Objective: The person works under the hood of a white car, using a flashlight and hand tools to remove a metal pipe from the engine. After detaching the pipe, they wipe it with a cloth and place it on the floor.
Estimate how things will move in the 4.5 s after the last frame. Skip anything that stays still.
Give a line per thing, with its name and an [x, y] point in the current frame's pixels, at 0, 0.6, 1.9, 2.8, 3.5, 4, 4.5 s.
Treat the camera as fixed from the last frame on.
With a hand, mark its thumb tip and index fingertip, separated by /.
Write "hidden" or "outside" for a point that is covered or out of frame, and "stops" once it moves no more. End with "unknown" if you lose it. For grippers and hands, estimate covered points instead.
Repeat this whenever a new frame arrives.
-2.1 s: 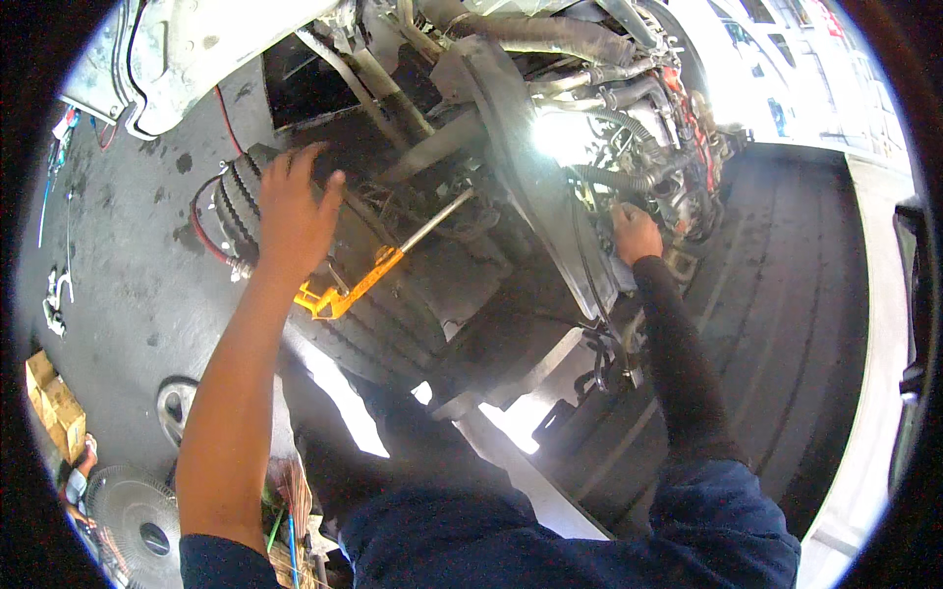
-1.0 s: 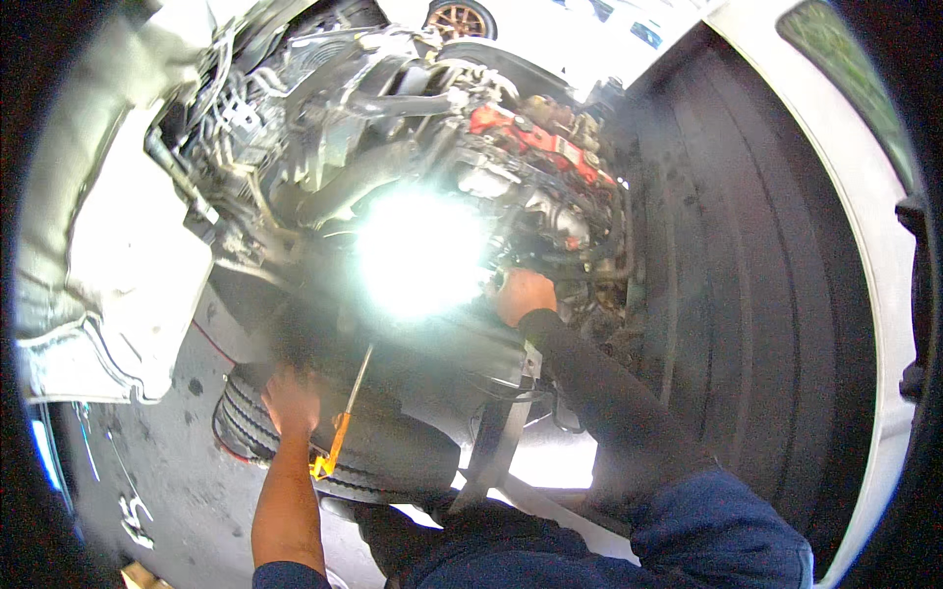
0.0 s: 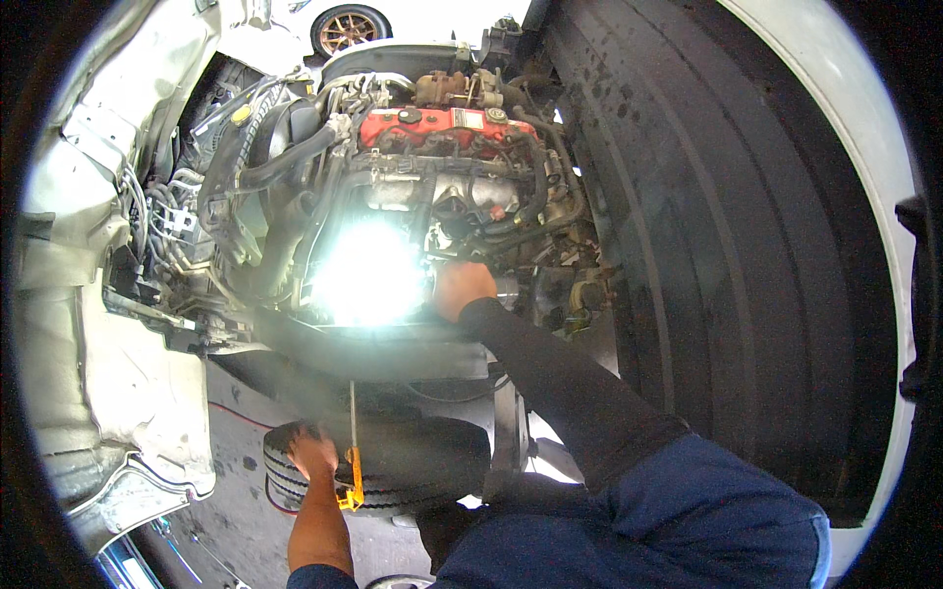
left hand: [321, 427]/[301, 427] [285, 470]/[264, 467] outside outside outside outside outside
right hand: [432, 285]/[445, 280] [430, 284]/[448, 277] [391, 247]/[399, 223] [419, 433]/[443, 411] [210, 507]/[210, 504] [219, 538]/[221, 530] [198, 561]/[205, 554]

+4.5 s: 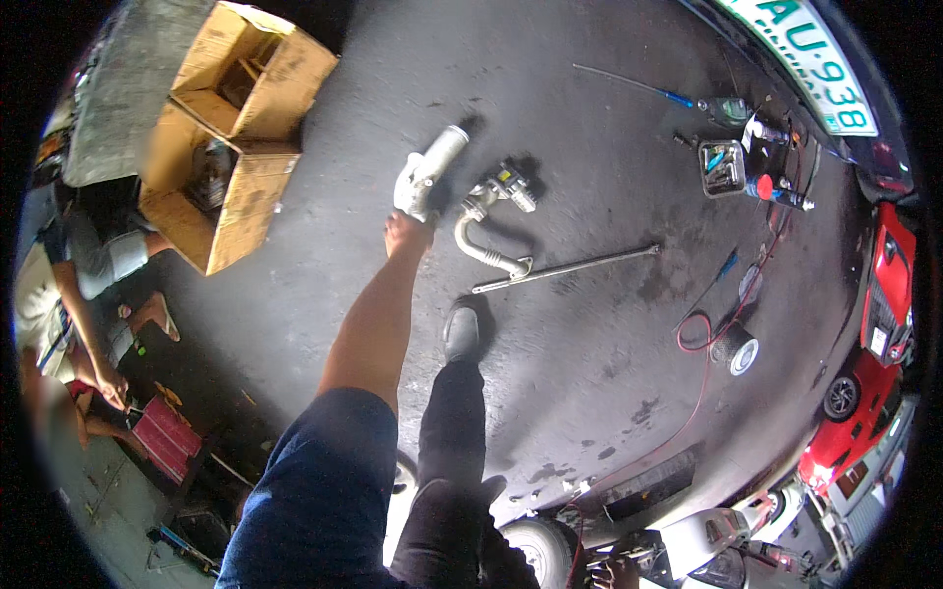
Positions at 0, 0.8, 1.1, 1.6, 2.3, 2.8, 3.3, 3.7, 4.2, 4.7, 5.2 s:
flanged cast metal intake pipe: [426, 171] [453, 380] outside outside outside outside outside hidden outside outside outside
left hand: [436, 219]/[396, 216] [424, 352]/[446, 363] [585, 568]/[618, 559] outside outside outside outside outside outside outside outside
right hand: [615, 563]/[610, 552] [590, 559]/[587, 546] outside/[628, 557] outside outside outside outside outside outside outside outside

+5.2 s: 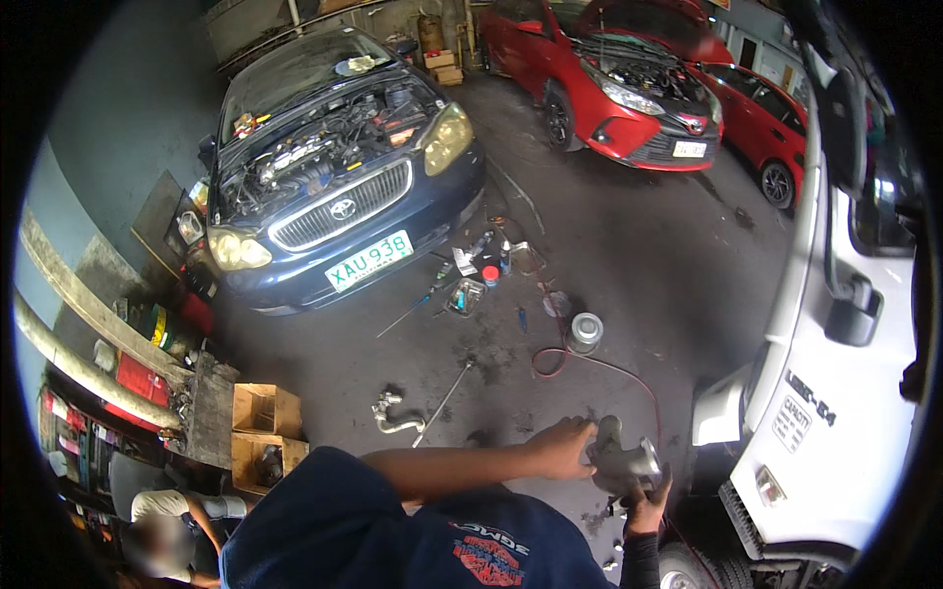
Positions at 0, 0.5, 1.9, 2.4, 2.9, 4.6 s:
flanged cast metal intake pipe: [620, 458] [522, 351] [456, 257] [507, 195] [530, 194] [572, 125]
left hand: [589, 469]/[590, 430] [511, 392]/[511, 328] [471, 249]/[464, 260] [523, 192]/[513, 200] [530, 186]/[522, 196] [562, 118]/[582, 127]
right hand: [631, 484]/[664, 462] [526, 361]/[564, 347] [576, 185]/[588, 180] [610, 154]/[618, 152] [565, 134]/[563, 132] unknown

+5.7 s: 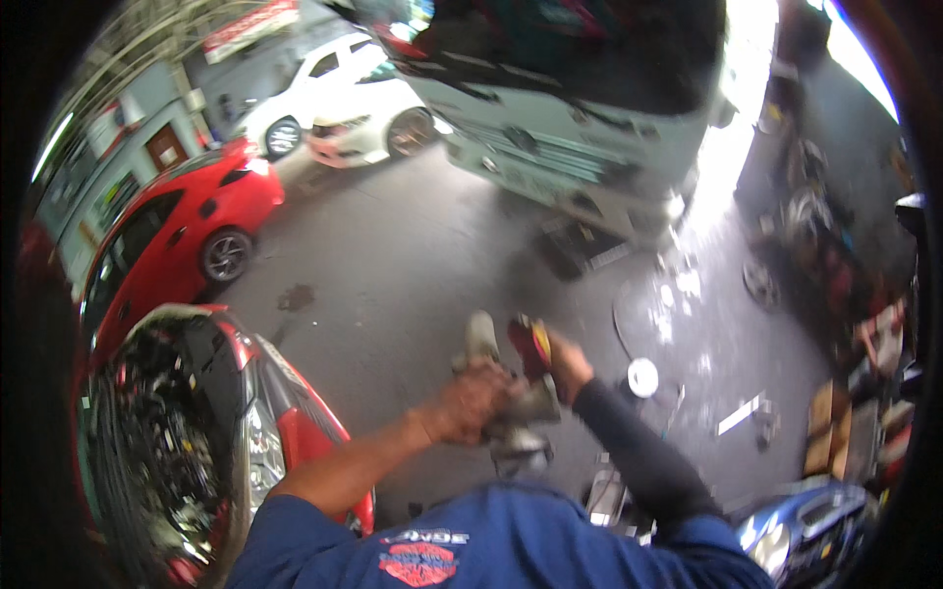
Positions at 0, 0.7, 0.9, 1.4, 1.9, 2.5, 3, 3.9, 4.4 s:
flanged cast metal intake pipe: [508, 395] [628, 326] [661, 303] [738, 255] [802, 259] [801, 240] [816, 239] [776, 194] [759, 171]
red and yellow cloth: [530, 346] [654, 300] [692, 289] [775, 268] [821, 265] [828, 228] [814, 248] [779, 201] [762, 179]
left hand: [491, 431]/[523, 384] [611, 348]/[661, 290] [637, 324]/[685, 275] [720, 266]/[746, 244] [801, 267]/[802, 257] [806, 244]/[801, 248] [810, 237]/[819, 237] [776, 200]/[774, 187] [762, 179]/[754, 165]
right hand: [544, 322]/[526, 336] [662, 299]/[654, 288] [692, 284]/[692, 267] [773, 265]/[780, 259] [827, 264]/[813, 260] [833, 226]/[823, 226] [818, 244]/[813, 245] [779, 189]/[772, 201] [758, 178]/[750, 178]

